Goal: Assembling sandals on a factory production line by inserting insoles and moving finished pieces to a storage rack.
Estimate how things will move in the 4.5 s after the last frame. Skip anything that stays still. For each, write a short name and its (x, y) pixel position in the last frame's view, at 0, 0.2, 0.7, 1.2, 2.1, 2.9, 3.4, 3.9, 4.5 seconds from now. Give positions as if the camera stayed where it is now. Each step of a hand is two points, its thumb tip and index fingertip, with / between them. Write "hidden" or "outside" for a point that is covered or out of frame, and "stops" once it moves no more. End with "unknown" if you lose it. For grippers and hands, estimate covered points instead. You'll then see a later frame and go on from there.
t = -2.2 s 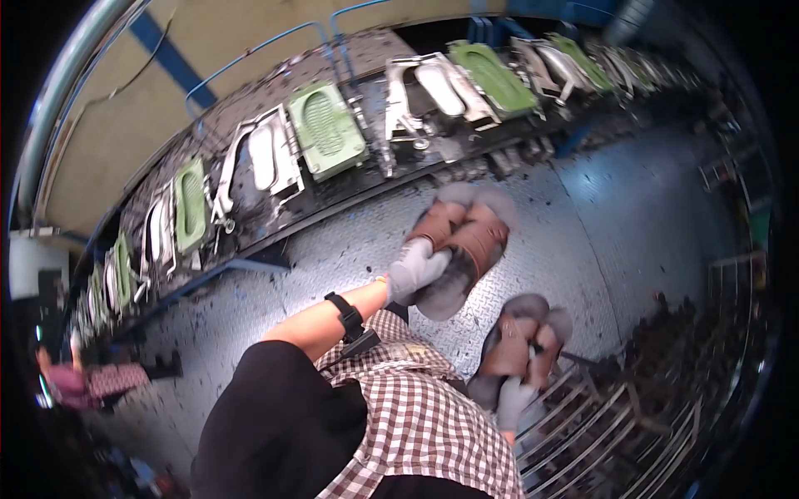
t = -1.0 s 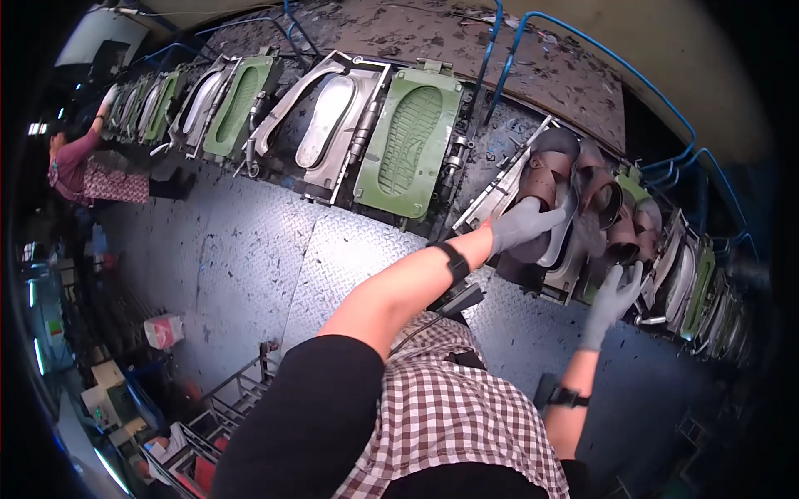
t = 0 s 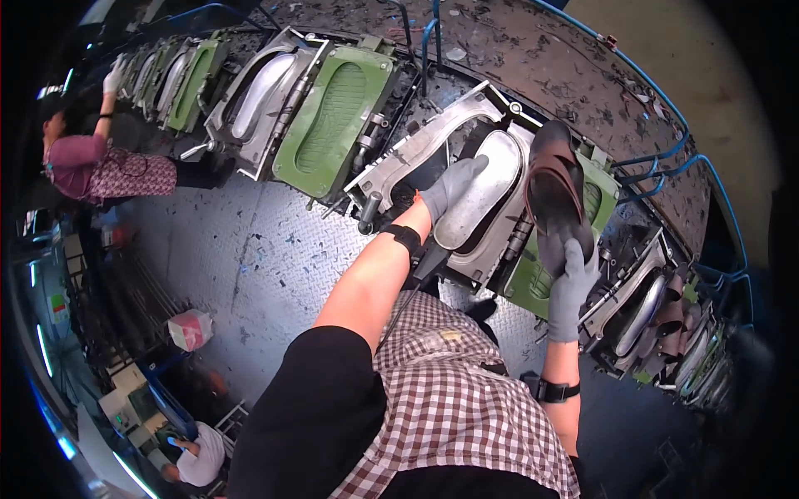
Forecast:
brown sandal upper with blue insole: (556, 193) (552, 143) (470, 210) (470, 198) (487, 179) (527, 184) stops
brown sandal upper with blue insole: (670, 312) (670, 312) (670, 312) (670, 312) (670, 312) (670, 312) (659, 304) (674, 320) (640, 318)
silver metal shoe last: (481, 187) (464, 202) hidden hidden hidden hidden hidden hidden hidden
left hand: (483, 160)/(480, 169) (465, 176)/(470, 182) (417, 169)/(421, 171) (477, 183)/(469, 149) (493, 189)/(454, 153) (603, 300)/(616, 271) (646, 314)/(650, 288) (642, 305)/(630, 286) (599, 356)/(596, 334)
right hand: (574, 242)/(579, 223) (552, 197)/(564, 179) (453, 241)/(473, 219) (454, 227)/(472, 222) (653, 331)/(660, 331) (645, 356)/(644, 358) (643, 357)/(645, 357) (665, 346)/(669, 335) (615, 347)/(618, 335)

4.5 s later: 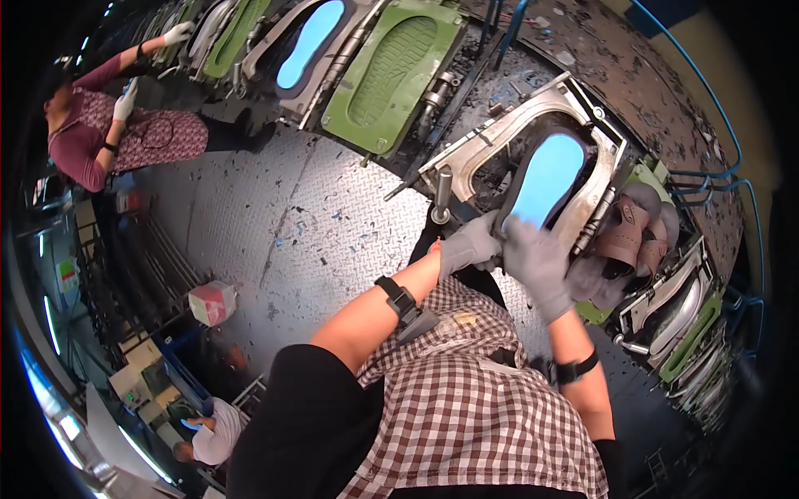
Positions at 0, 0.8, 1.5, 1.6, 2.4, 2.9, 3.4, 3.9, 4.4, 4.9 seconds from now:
brown sandal upper with blue insole: (547, 181) (538, 192) (558, 172) (556, 177) (572, 182) stops
brown sandal upper with blue insole: (618, 240) (618, 240) (618, 240) (618, 240) (618, 240) (623, 250) (668, 345) (713, 323) (664, 339) (676, 325)
brown sandal upper with blue insole: (655, 247) (655, 247) (655, 247) (655, 247) (648, 254) (668, 310) (705, 371) stops
silver metal shoe last: (680, 318) (680, 318) (680, 318) (680, 318) (680, 318) (680, 318) (680, 318) (660, 323) hidden hidden
hinged metal mold frame: (487, 140) (487, 140) (487, 140) (487, 140) (536, 113) (518, 126) stops
left hand: (505, 247)/(508, 222) (533, 184)/(511, 147) (568, 151)/(563, 120) (564, 156)/(548, 118) (536, 134)/(538, 98) (604, 244)/(610, 225) (650, 363)/(663, 341) (670, 303)/(661, 295) (667, 315)/(660, 290) (684, 308)/(684, 275)
right hand: (519, 230)/(522, 211) (556, 203)/(571, 198) (572, 184)/(583, 180) (573, 187)/(584, 180) (614, 283)/(638, 274) (658, 335)/(674, 323) (650, 369)/(651, 357) (695, 337)/(703, 330) (653, 349)/(667, 336) (667, 323)/(678, 313)

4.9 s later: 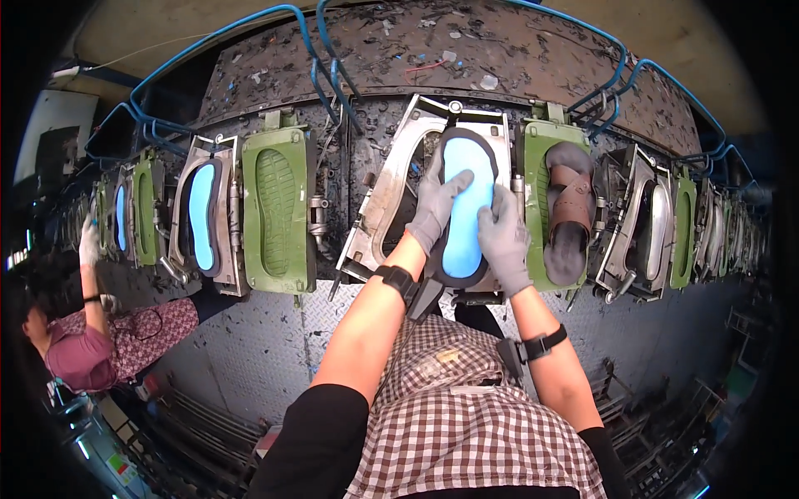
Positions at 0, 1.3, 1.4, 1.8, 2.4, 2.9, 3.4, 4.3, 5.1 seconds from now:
brown sandal upper with blue insole: (466, 206) (523, 216) stops
brown sandal upper with blue insole: (568, 210) (708, 255) (711, 238) (685, 209) (658, 251) (657, 235) (666, 223) (671, 252) (665, 237)
silver metal shoe last: (657, 231) (643, 231) (643, 233) (640, 260) hidden hidden hidden hidden hidden
hinged metal mold frame: (624, 222) (624, 222) (624, 222) (624, 222) (624, 222) (624, 222) (624, 222) (637, 248) (625, 243)
left hand: (473, 176)/(450, 145) (648, 224)/(637, 220) (646, 226)/(636, 221) (639, 238)/(631, 227) (644, 232)/(631, 226) (648, 222)/(626, 201) (650, 277)/(651, 253) (634, 318)/(633, 304) (639, 305)/(634, 299)
right hand: (486, 210)/(499, 185) (692, 272)/(690, 256) (689, 251)/(691, 239) (653, 233)/(652, 224) (642, 247)/(644, 234) (650, 234)/(647, 224) (630, 227)/(624, 219) (655, 211)/(656, 194) (640, 281)/(640, 272)

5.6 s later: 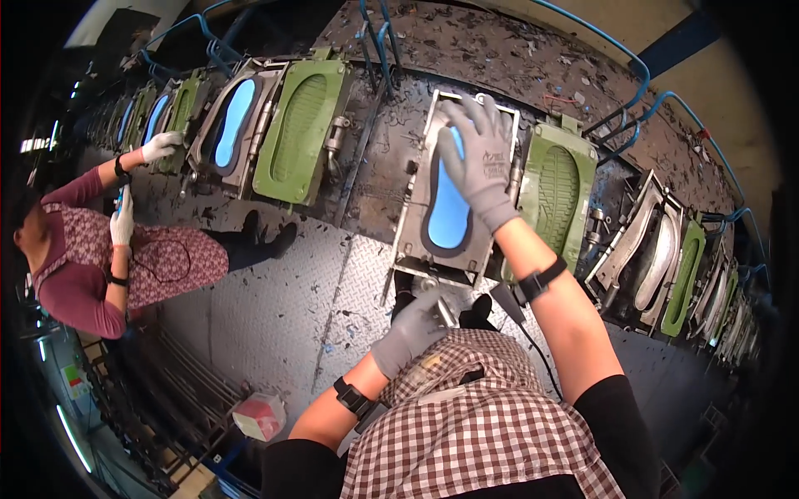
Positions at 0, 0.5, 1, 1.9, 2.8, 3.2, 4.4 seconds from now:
brown sandal upper with blue insole: (451, 190) (443, 187) (439, 168) (439, 168) (439, 168) hidden hidden
hinged metal mold frame: (418, 187) (416, 189) (403, 155) (403, 155) hidden hidden hidden
hinged metal mold frame: (624, 243) (624, 243) (624, 243) (660, 289) (711, 330) hidden hidden
left hand: (441, 298)/(448, 292) (457, 286)/(465, 285) (481, 299)/(484, 279) (622, 336)/(606, 310) (676, 340)/(671, 337) (657, 386)/(658, 379) (680, 487)/(677, 487)
right hand: (444, 145)/(452, 119) (449, 132)/(454, 114) (568, 344)/(566, 333) (615, 416)/(610, 410) (610, 447)/(607, 446) (664, 455)/(662, 453) unknown

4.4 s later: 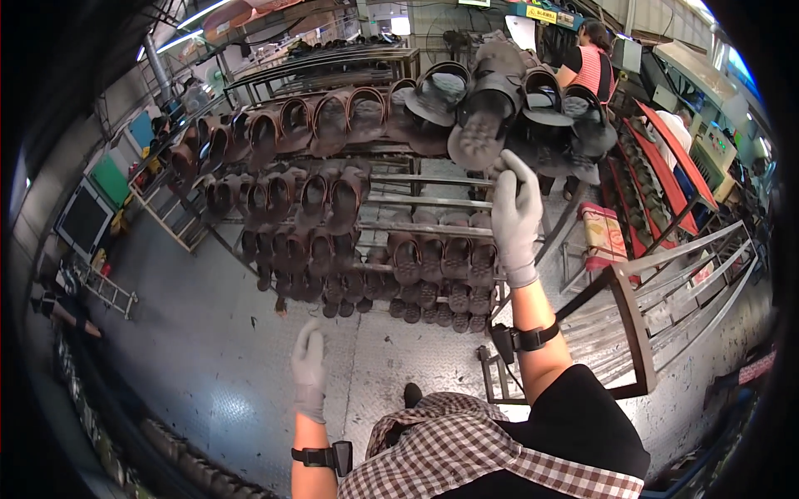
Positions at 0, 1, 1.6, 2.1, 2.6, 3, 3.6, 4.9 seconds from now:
metal rack of sandal uppers: (375, 212) (347, 262) (368, 265) (364, 271) (370, 260) (368, 241) stops
black sandal upper with blue insole: (544, 100) (544, 100) (544, 100) (544, 100) (407, 301) (421, 347) (478, 135) hidden
left hand: (311, 335)/(312, 325) (282, 232)/(289, 231) (279, 231)/(282, 231) (278, 237)/(289, 238) (277, 238)/(285, 241) (349, 287)/(349, 290) (400, 118)/(379, 89) (241, 415)/(237, 411)
right hand: (499, 177)/(497, 159) (500, 240)/(495, 242) (490, 246)/(483, 247) (500, 251)/(491, 248) (430, 261)/(437, 247) (446, 344)/(446, 330) (475, 142)/(489, 115) (291, 184)/(290, 172)

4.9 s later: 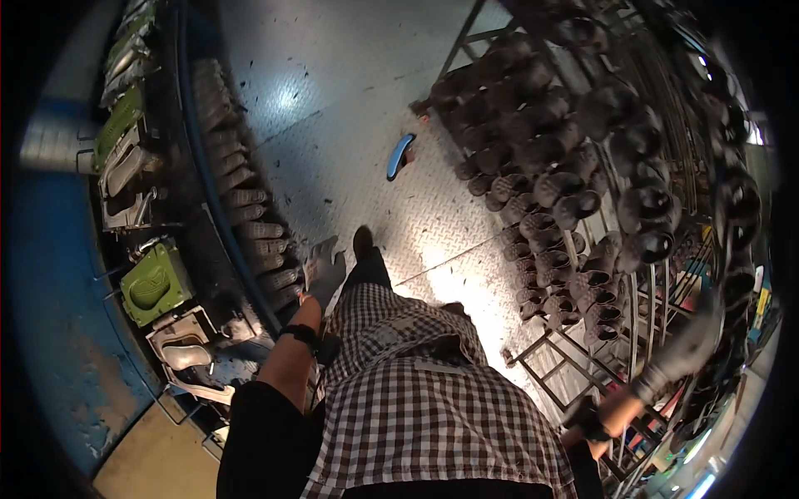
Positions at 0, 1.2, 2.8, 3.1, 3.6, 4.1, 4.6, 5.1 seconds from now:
brown sandal upper with blue insole: (401, 156) (334, 212) hidden hidden hidden hidden hidden hidden
pair of brown sandal uppers: hidden hidden (173, 121) (249, 423) (269, 480) outside outside outside
pair of brown sandal uppers: hidden hidden outside (162, 316) (187, 405) (195, 416) (196, 408) (196, 408)
left hand: (342, 252)/(338, 236) (331, 118)/(364, 128) (172, 156)/(167, 150) (258, 426)/(255, 427) (277, 481)/(279, 480) outside outside outside
right hand: (693, 321)/(704, 312) (378, 158)/(372, 148) outside (169, 295)/(159, 283) (183, 390)/(173, 383) (198, 407)/(185, 394) outside outside

